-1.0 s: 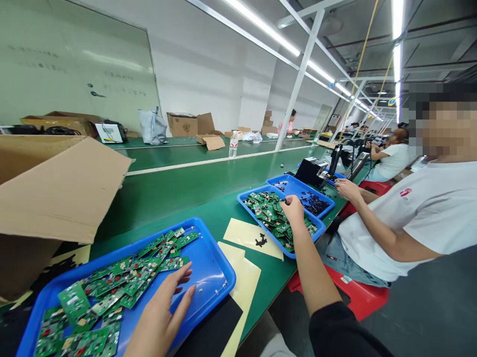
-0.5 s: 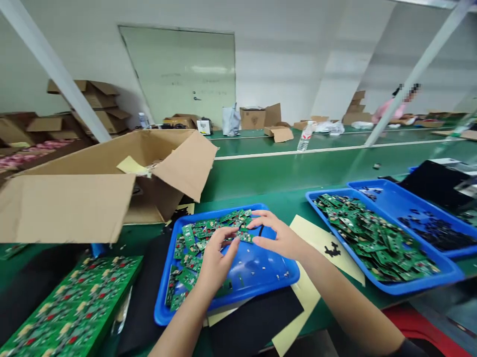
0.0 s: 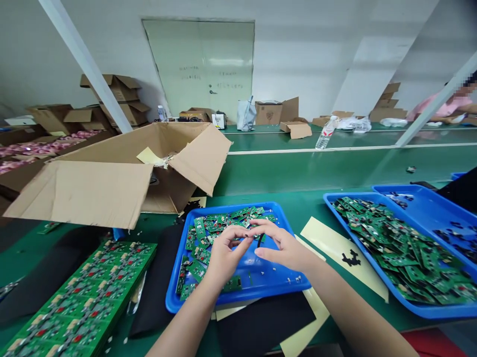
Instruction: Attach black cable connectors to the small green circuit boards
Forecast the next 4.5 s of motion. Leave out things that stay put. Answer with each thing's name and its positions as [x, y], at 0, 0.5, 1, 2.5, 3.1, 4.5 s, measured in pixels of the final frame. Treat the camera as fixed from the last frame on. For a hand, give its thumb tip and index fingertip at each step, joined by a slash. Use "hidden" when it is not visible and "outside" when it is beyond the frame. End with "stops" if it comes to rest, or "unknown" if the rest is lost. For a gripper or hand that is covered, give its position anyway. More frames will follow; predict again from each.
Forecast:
thin black flexible strip: [260, 240] [263, 260] [266, 262] [263, 224] [266, 227] [257, 234]
small green circuit board: hidden hidden hidden [241, 232] [250, 234] [246, 248]
left hand: [251, 239]/[250, 239] [261, 248]/[253, 254] [258, 247]/[250, 254] [234, 237]/[233, 226] [239, 239]/[249, 232] [250, 234]/[259, 227]
right hand: [255, 252]/[247, 236] [261, 239]/[256, 240] [261, 233]/[258, 232] [259, 233]/[260, 231] [261, 233]/[264, 223] [264, 240]/[265, 250]

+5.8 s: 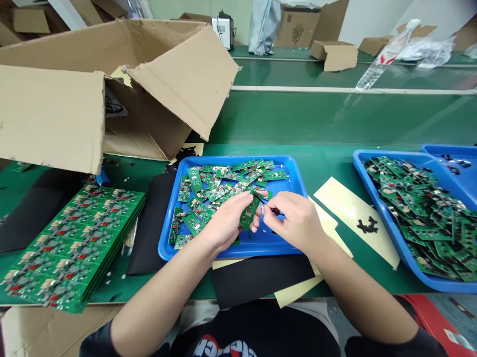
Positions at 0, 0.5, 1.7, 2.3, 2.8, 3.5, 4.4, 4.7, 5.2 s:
thin black flexible strip: [264, 202] [263, 203] [266, 201] [272, 175] [272, 189] [262, 214] [271, 222] [275, 224] [268, 208]
small green circuit board: [248, 213] [247, 213] [257, 206] [255, 200] [257, 200] [257, 197] [255, 202] [255, 201] [266, 209]
left hand: [256, 196]/[268, 193] [257, 197]/[265, 205] [263, 203]/[258, 224] [258, 201]/[255, 221] [262, 210]/[272, 194] [256, 204]/[263, 184] [252, 200]/[263, 191] [258, 202]/[260, 191] [271, 221]/[278, 200]
right hand: [269, 205]/[272, 220] [267, 205]/[269, 219] [270, 196]/[267, 200] [271, 199]/[298, 159] [301, 183]/[330, 146] [272, 205]/[266, 209] [271, 212]/[261, 187] [270, 213]/[259, 191] [272, 213]/[267, 195]

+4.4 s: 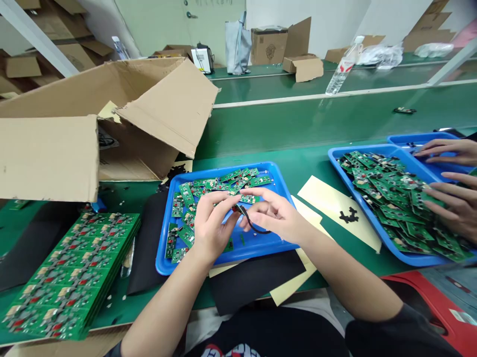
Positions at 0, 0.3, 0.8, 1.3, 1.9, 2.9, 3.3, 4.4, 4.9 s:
thin black flexible strip: [253, 225] [256, 227] [250, 213] [255, 209] [248, 204] [247, 205] [271, 204] [248, 210] [248, 210]
small green circuit board: [238, 209] [238, 208] [248, 214] [243, 222] [241, 220] [241, 212] [243, 207] [245, 209] [240, 205]
left hand: [236, 208]/[242, 198] [241, 209]/[240, 199] [254, 224]/[257, 204] [244, 215]/[257, 208] [242, 203]/[248, 219] [243, 208]/[253, 215] [247, 215]/[249, 199] [244, 211]/[245, 205] [241, 208]/[240, 202]
right hand: [251, 216]/[241, 196] [250, 217]/[241, 198] [253, 217]/[248, 201] [254, 211]/[244, 203] [254, 207]/[244, 203] [257, 203]/[251, 194] [259, 203]/[257, 209] [252, 210]/[253, 217] [253, 217]/[256, 219]

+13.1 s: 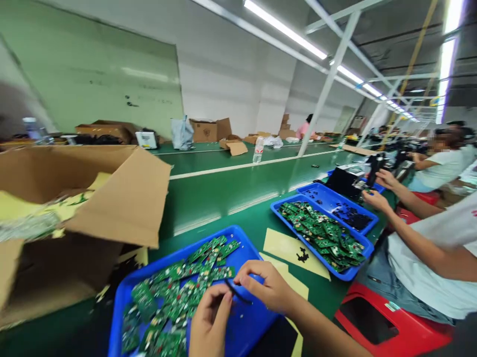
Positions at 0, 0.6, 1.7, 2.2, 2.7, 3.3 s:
thin black flexible strip: [237, 292] [258, 280] [245, 248] [239, 264] [238, 274] [231, 278]
small green circuit board: hidden hidden [228, 267] [225, 274] [216, 302] [228, 300]
left hand: [233, 294]/[230, 298] [214, 296]/[215, 281] [216, 285]/[220, 270] [215, 275]/[213, 277] [219, 276]/[220, 282] [231, 285]/[239, 273]
right hand: [240, 279]/[237, 289] [252, 280]/[256, 282] [242, 264]/[243, 253] [234, 280]/[238, 267] [241, 268]/[239, 273] [238, 284]/[241, 295]

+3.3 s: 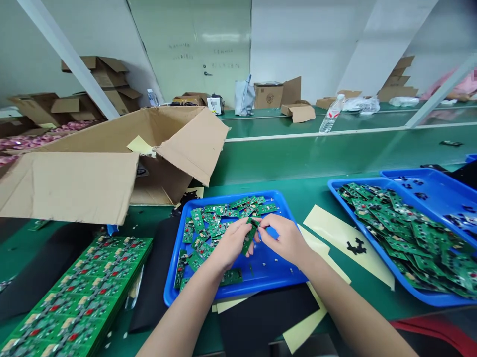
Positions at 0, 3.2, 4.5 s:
thin black flexible strip: [256, 222] hidden [277, 243]
small green circuit board: [250, 236] [252, 209] [263, 228]
right hand: [262, 229]/[262, 238] [255, 214]/[252, 210] [267, 237]/[274, 242]

